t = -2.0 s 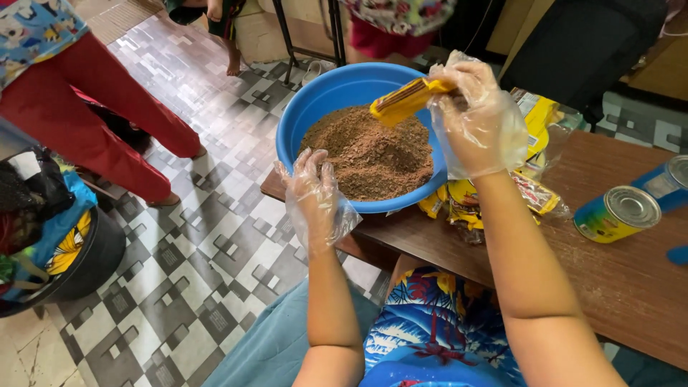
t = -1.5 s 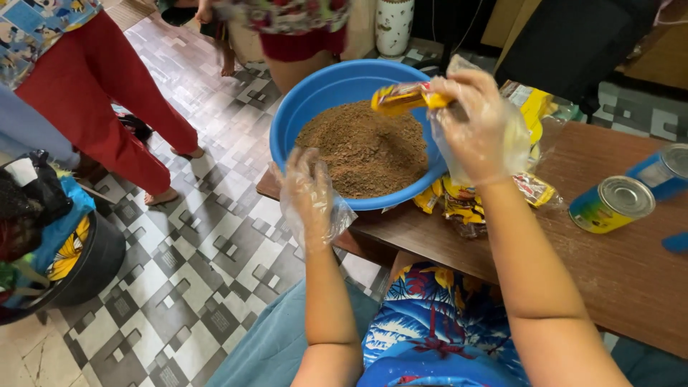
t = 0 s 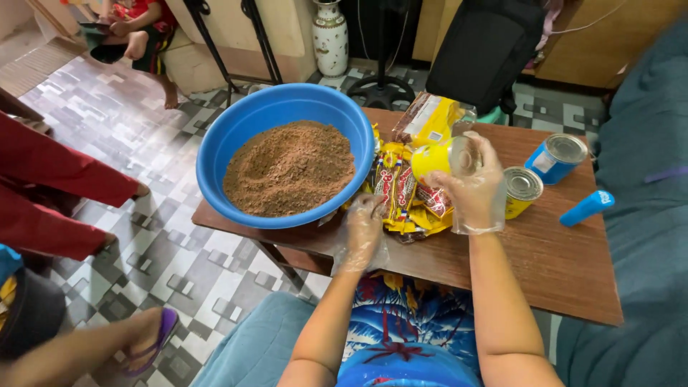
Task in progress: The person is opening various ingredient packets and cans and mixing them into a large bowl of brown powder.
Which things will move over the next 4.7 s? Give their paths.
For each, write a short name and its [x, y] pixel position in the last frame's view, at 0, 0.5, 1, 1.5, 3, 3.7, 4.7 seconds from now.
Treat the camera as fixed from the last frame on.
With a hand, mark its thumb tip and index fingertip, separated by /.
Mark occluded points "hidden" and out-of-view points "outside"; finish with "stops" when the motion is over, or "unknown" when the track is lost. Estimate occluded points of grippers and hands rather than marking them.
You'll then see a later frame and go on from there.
small yellow can: [443, 160] [396, 179] stops
left hand: [383, 206]/[385, 200] [339, 209]/[340, 198] [237, 203]/[214, 173] [236, 204]/[223, 173] [236, 203]/[227, 173] stops
right hand: [425, 173]/[468, 135] [387, 200]/[397, 157] [293, 177]/[293, 168] [295, 153]/[284, 151] [293, 177]/[296, 170] [292, 175]/[301, 172] [285, 163]/[284, 158]

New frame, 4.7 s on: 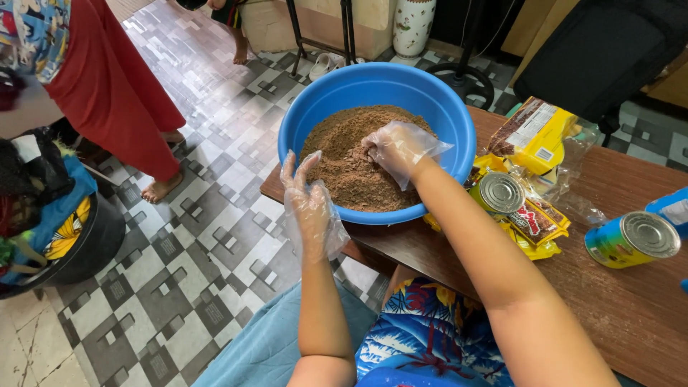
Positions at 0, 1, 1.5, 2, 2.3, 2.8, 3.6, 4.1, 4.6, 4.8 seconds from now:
right hand: [369, 152]/[368, 145] [373, 148]/[377, 160] [370, 136]/[369, 143] [382, 161]/[382, 161] [390, 161]/[385, 160] [370, 161]/[370, 148] [358, 144]/[354, 140] [359, 147]/[360, 151] [360, 148]/[357, 150] [361, 145]/[353, 143]

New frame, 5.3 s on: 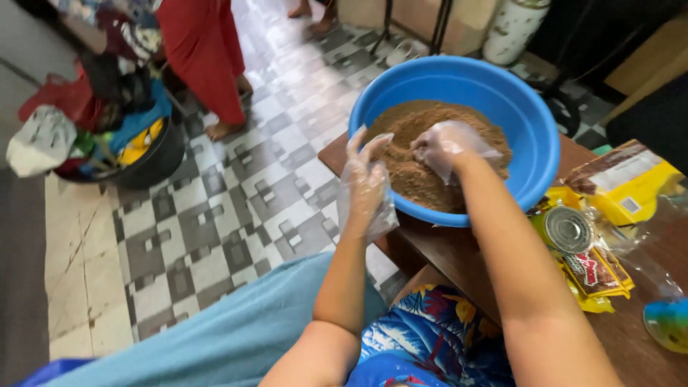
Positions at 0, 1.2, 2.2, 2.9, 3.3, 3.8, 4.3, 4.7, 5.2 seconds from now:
right hand: [419, 154]/[415, 151] [432, 148]/[429, 144] [434, 143]/[429, 144] [434, 133]/[438, 132] [416, 145]/[420, 145] [420, 152]/[418, 153] [433, 137]/[433, 137] [438, 131]/[433, 130] [439, 133]/[430, 134]

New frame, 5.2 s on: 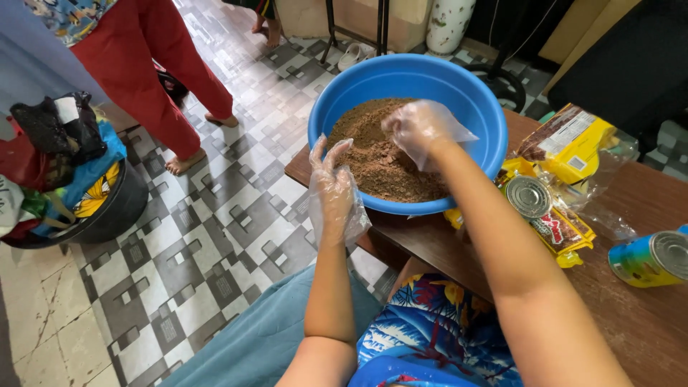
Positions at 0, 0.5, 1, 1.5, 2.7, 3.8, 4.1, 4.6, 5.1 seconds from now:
right hand: [394, 130]/[386, 132] [406, 144]/[408, 149] [395, 138]/[396, 139] [382, 156]/[366, 137] [384, 130]/[379, 133] [399, 129]/[384, 127] [395, 116]/[389, 117] [392, 139]/[379, 144] [396, 122]/[393, 125]

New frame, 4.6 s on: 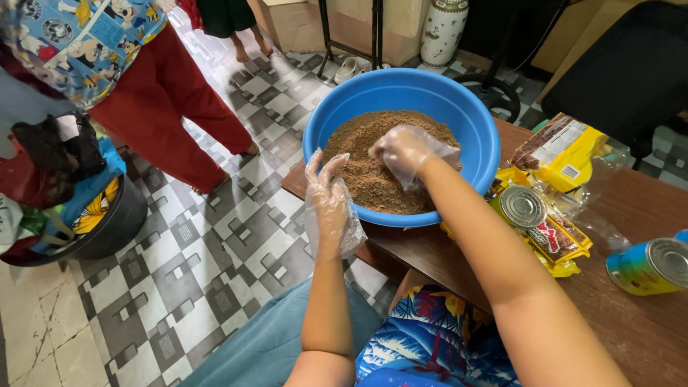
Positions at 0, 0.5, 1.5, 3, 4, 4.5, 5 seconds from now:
right hand: [387, 152]/[374, 157] [390, 136]/[388, 138] [396, 146]/[383, 139] [389, 135]/[377, 130] [393, 152]/[386, 151] [457, 149]/[439, 143] [566, 217]/[573, 212]

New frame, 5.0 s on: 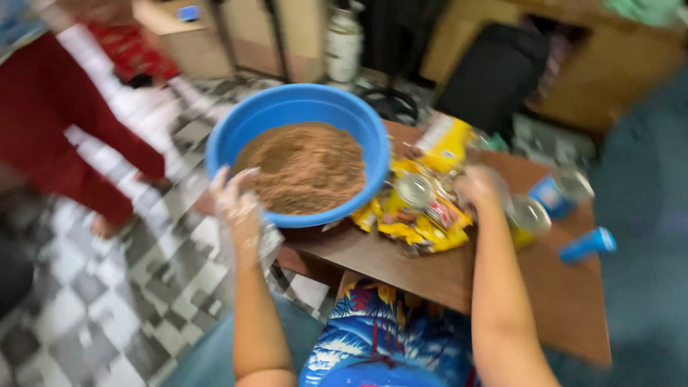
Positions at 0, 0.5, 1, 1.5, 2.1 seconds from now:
left hand: [247, 196]/[251, 172] [245, 200]/[229, 173] [257, 204]/[264, 181] [261, 206]/[271, 182] [462, 292]/[461, 258]
right hand: [457, 191]/[463, 187] [457, 181]/[460, 163] [450, 165]/[461, 166] [494, 177]/[503, 165] [517, 251]/[531, 233]

